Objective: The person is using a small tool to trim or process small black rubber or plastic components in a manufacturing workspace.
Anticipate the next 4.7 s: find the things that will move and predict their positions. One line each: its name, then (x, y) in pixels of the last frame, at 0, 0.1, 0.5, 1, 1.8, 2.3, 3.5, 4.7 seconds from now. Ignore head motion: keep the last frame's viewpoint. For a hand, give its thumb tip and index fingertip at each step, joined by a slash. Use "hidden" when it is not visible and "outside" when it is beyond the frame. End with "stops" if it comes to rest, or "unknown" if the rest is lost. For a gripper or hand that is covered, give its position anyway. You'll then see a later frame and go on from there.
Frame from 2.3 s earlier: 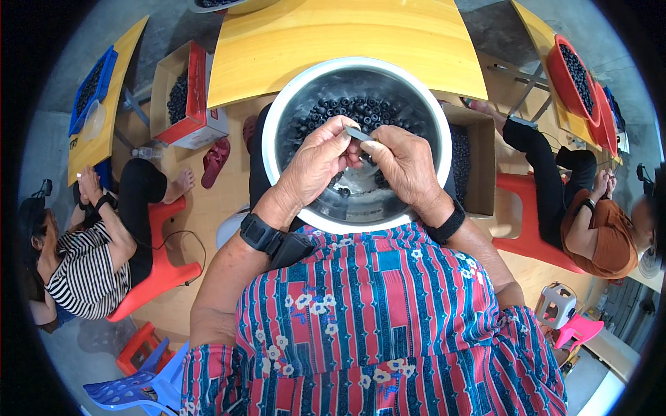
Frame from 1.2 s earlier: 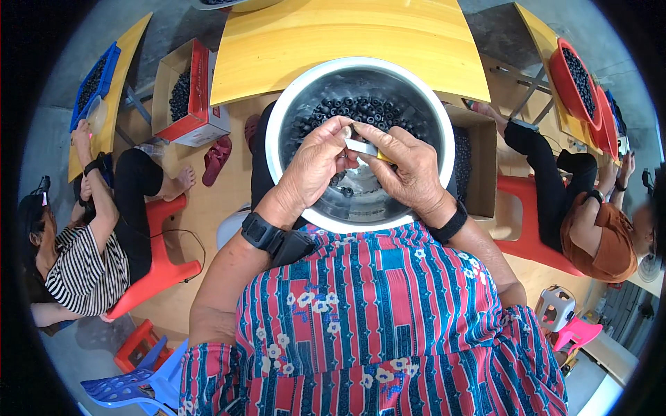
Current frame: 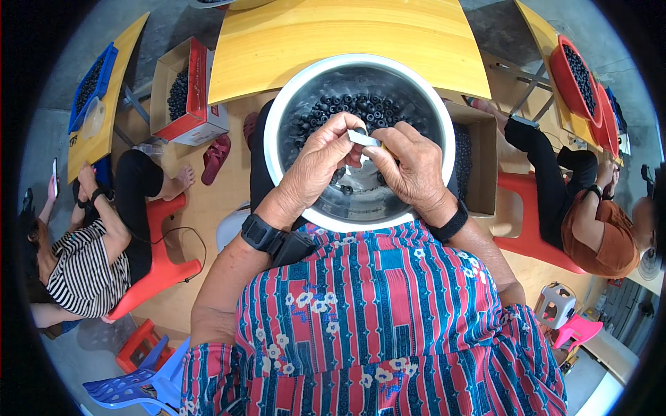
small yellow-handled knife: (379, 145) (379, 144) (386, 128) (392, 135) (386, 137) (380, 150) (381, 148) (388, 123)
small black rubber cap: hidden hidden hidden hidden (369, 139) (356, 132) stops

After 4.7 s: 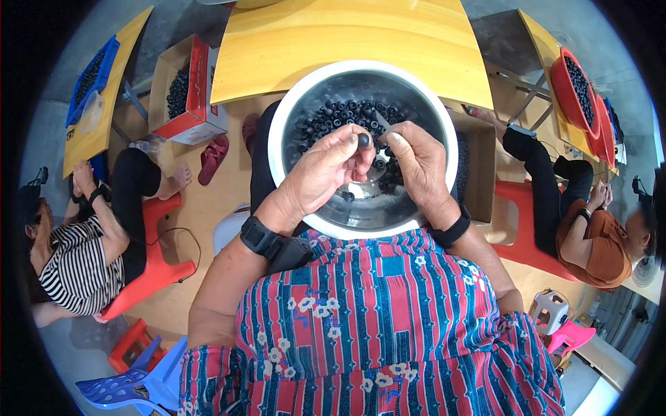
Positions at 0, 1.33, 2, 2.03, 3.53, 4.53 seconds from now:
small yellow-handled knife: (390, 130) (393, 144) (401, 138) (403, 138) (394, 148) (391, 148)
left hand: (355, 135)/(370, 144) (351, 135)/(369, 141) (358, 136)/(370, 149) (357, 134)/(371, 147) (368, 152)/(369, 146) (360, 146)/(373, 146)
right hand: (386, 140)/(386, 136) (374, 150)/(374, 131) (379, 143)/(386, 138) (381, 141)/(386, 137) (375, 160)/(368, 139) (372, 164)/(368, 141)

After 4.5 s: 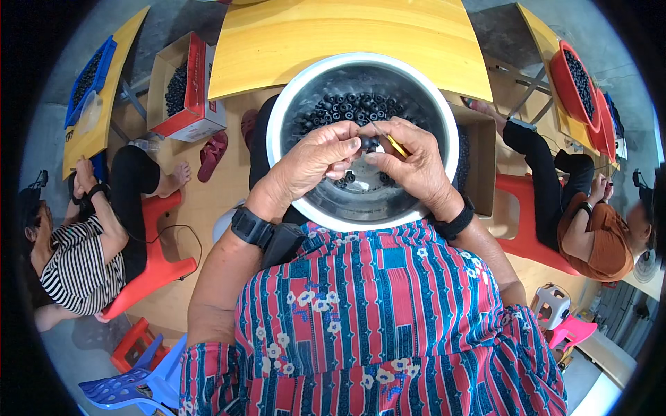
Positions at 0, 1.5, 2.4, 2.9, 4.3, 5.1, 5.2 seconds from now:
small yellow-handled knife: (390, 139) (375, 147) (384, 129) (391, 138) (398, 129) stops
small black rubber cap: (368, 144) (354, 135) (354, 135) (357, 138) hidden hidden hidden
left hand: (359, 137)/(372, 138) (345, 128)/(359, 135) (347, 127)/(360, 136) (349, 130)/(362, 136) (354, 178)/(361, 172) (345, 182)/(345, 169) (345, 182)/(345, 170)
right hand: (371, 156)/(367, 133) (366, 154)/(373, 142) (380, 133)/(386, 136) (373, 143)/(376, 126) (378, 135)/(382, 111) stops

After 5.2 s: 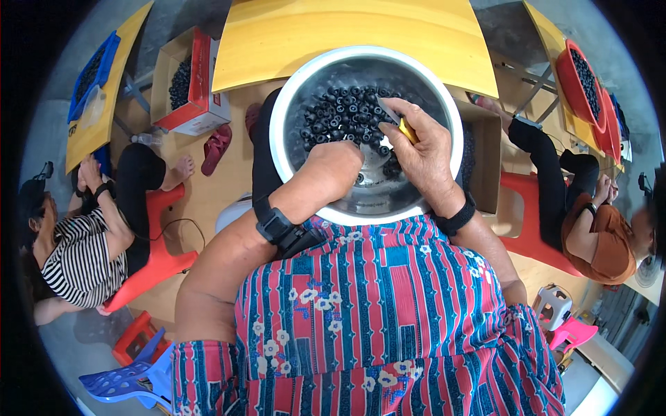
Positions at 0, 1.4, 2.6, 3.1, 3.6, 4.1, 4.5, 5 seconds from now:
small yellow-handled knife: (401, 123) (396, 133) (384, 139) (394, 119) (387, 140) (382, 148) (384, 139) (382, 139)
small black rubber cap: hidden (375, 133) (363, 128) (365, 130) (359, 127) (355, 124) (362, 124) (362, 127)
left hand: (348, 176)/(348, 164) (367, 128)/(377, 132) (360, 120)/(369, 135) (361, 122)/(370, 134) (357, 121)/(370, 125) (352, 115)/(367, 124) (355, 115)/(367, 127) (357, 119)/(368, 132)
right hand: (383, 129)/(386, 104) (375, 144)/(375, 120) (371, 146)/(381, 137) (387, 121)/(397, 129) (375, 148)/(369, 115) (374, 151)/(364, 115) (373, 147)/(379, 132) (374, 143)/(379, 129)

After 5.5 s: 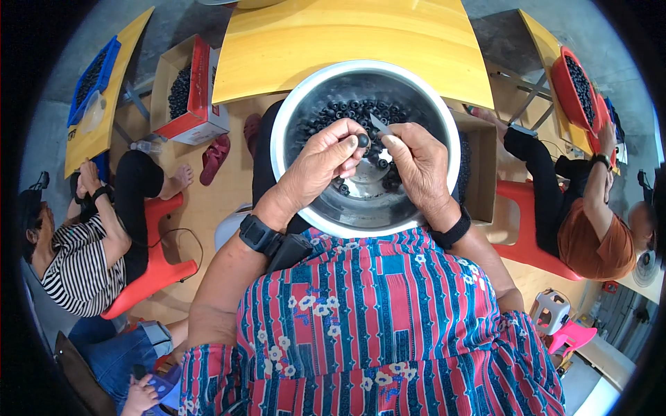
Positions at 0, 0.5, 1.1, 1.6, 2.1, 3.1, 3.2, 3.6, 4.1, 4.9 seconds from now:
small yellow-handled knife: (390, 134) (395, 143) (392, 143) (393, 141) (377, 152) (392, 145) (382, 153) (376, 161) (390, 142) (379, 150)
small black rubber cap: (362, 140) (345, 143) (342, 144) hidden hidden hidden hidden hidden hidden hidden
small black rubber cap: hidden (370, 143) (371, 148) (360, 140) (358, 138) (358, 138) (354, 138) (354, 135) (357, 138) (358, 139)
left hand: (357, 134)/(365, 143) (365, 146)/(362, 145) (361, 150)/(363, 144) (356, 135)/(363, 143) (351, 135)/(364, 138) (352, 132)/(363, 139) (350, 131)/(364, 135) (344, 129)/(358, 131) (352, 132)/(361, 139) (353, 135)/(363, 142)
right hand: (385, 139)/(390, 136) (374, 154)/(376, 133) (372, 158)/(370, 135) (374, 152)/(381, 132) (367, 159)/(374, 145) (375, 151)/(375, 121) (371, 160)/(361, 128) (371, 165)/(357, 132) (372, 148)/(377, 129) (371, 156)/(375, 142)

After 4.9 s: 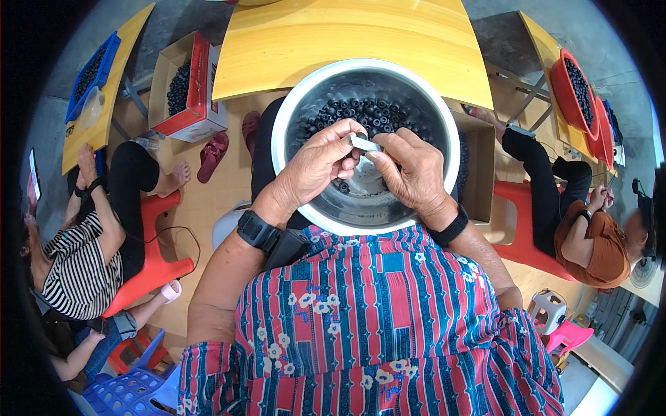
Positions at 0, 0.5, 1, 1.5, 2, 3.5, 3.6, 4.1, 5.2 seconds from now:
small yellow-handled knife: (381, 149) (386, 134) (393, 127) (389, 127) (404, 138) (389, 145) (385, 147) hidden (379, 150)
left hand: (355, 133)/(365, 140) (357, 133)/(368, 142) (370, 176)/(368, 173) (333, 187)/(338, 175) (359, 136)/(361, 129) (352, 135)/(365, 140) stops
right hand: (373, 154)/(377, 141) (381, 138)/(387, 136) (388, 132)/(390, 131) (385, 134)/(386, 134) (383, 147)/(381, 124) (374, 153)/(380, 138) (372, 155)/(378, 142) unknown

